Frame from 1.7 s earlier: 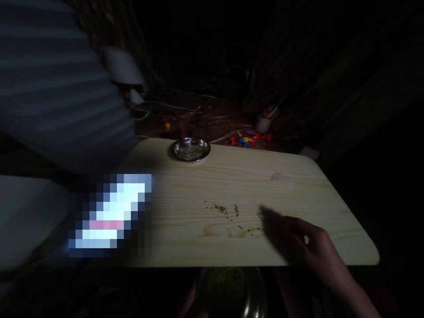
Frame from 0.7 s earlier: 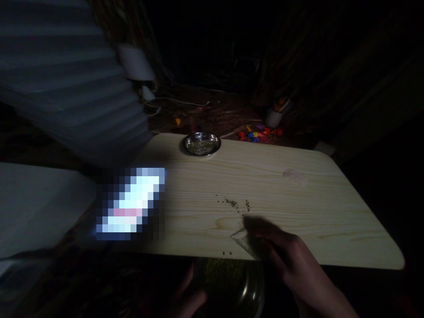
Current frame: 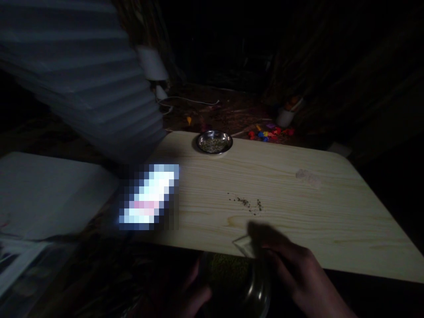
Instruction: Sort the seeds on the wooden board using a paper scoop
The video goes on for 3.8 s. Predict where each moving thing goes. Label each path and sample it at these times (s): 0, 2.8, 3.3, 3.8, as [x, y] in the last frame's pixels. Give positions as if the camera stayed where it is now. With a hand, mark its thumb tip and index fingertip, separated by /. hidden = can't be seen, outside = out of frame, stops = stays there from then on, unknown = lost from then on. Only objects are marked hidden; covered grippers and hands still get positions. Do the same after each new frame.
small translucent flat scoop: [245, 246] [279, 203] [284, 205] [264, 179]
scattered green seeds: [248, 204] [260, 194] [263, 197] [247, 194]
right hand: [273, 259]/[258, 241] [296, 203]/[291, 200] [298, 204]/[293, 200] [277, 178]/[275, 177]

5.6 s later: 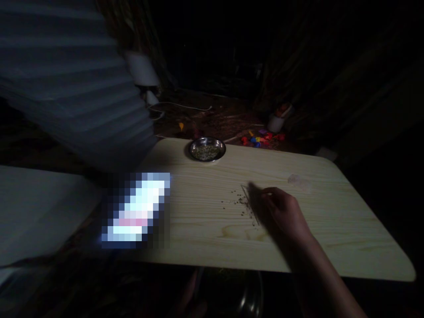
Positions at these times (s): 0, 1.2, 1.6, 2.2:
small translucent flat scoop: [252, 203] [250, 208] [237, 176] [237, 177]
large steel bowl of green seeds: hidden [229, 295] [225, 294] [219, 292]
right hand: [264, 199]/[260, 195] [259, 204]/[256, 201] [252, 175]/[250, 174] [242, 171]/[241, 173]

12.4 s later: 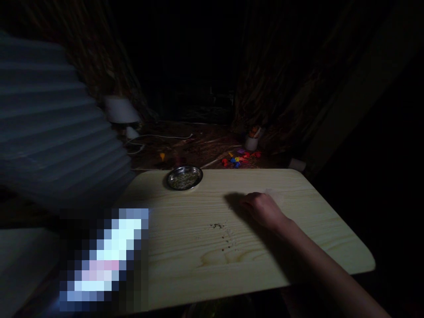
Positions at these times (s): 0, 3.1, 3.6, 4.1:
small translucent flat scoop: [244, 207] [260, 234] [258, 237] [254, 245]
right hand: [245, 203]/[242, 207] [270, 230]/[267, 231] [269, 232]/[267, 234] [264, 239]/[262, 242]

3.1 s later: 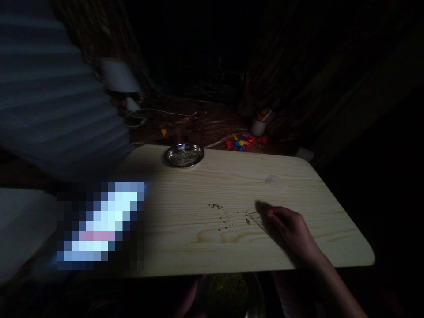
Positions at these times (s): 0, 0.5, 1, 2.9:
small translucent flat scoop: [259, 219] [256, 222] [251, 229] [236, 227]
scattered green seeds: [226, 216] [227, 216] [226, 219] [210, 229]
right hand: [270, 216]/[267, 216] [269, 218]/[265, 220] [263, 224]/[260, 227] [248, 224]/[245, 225]

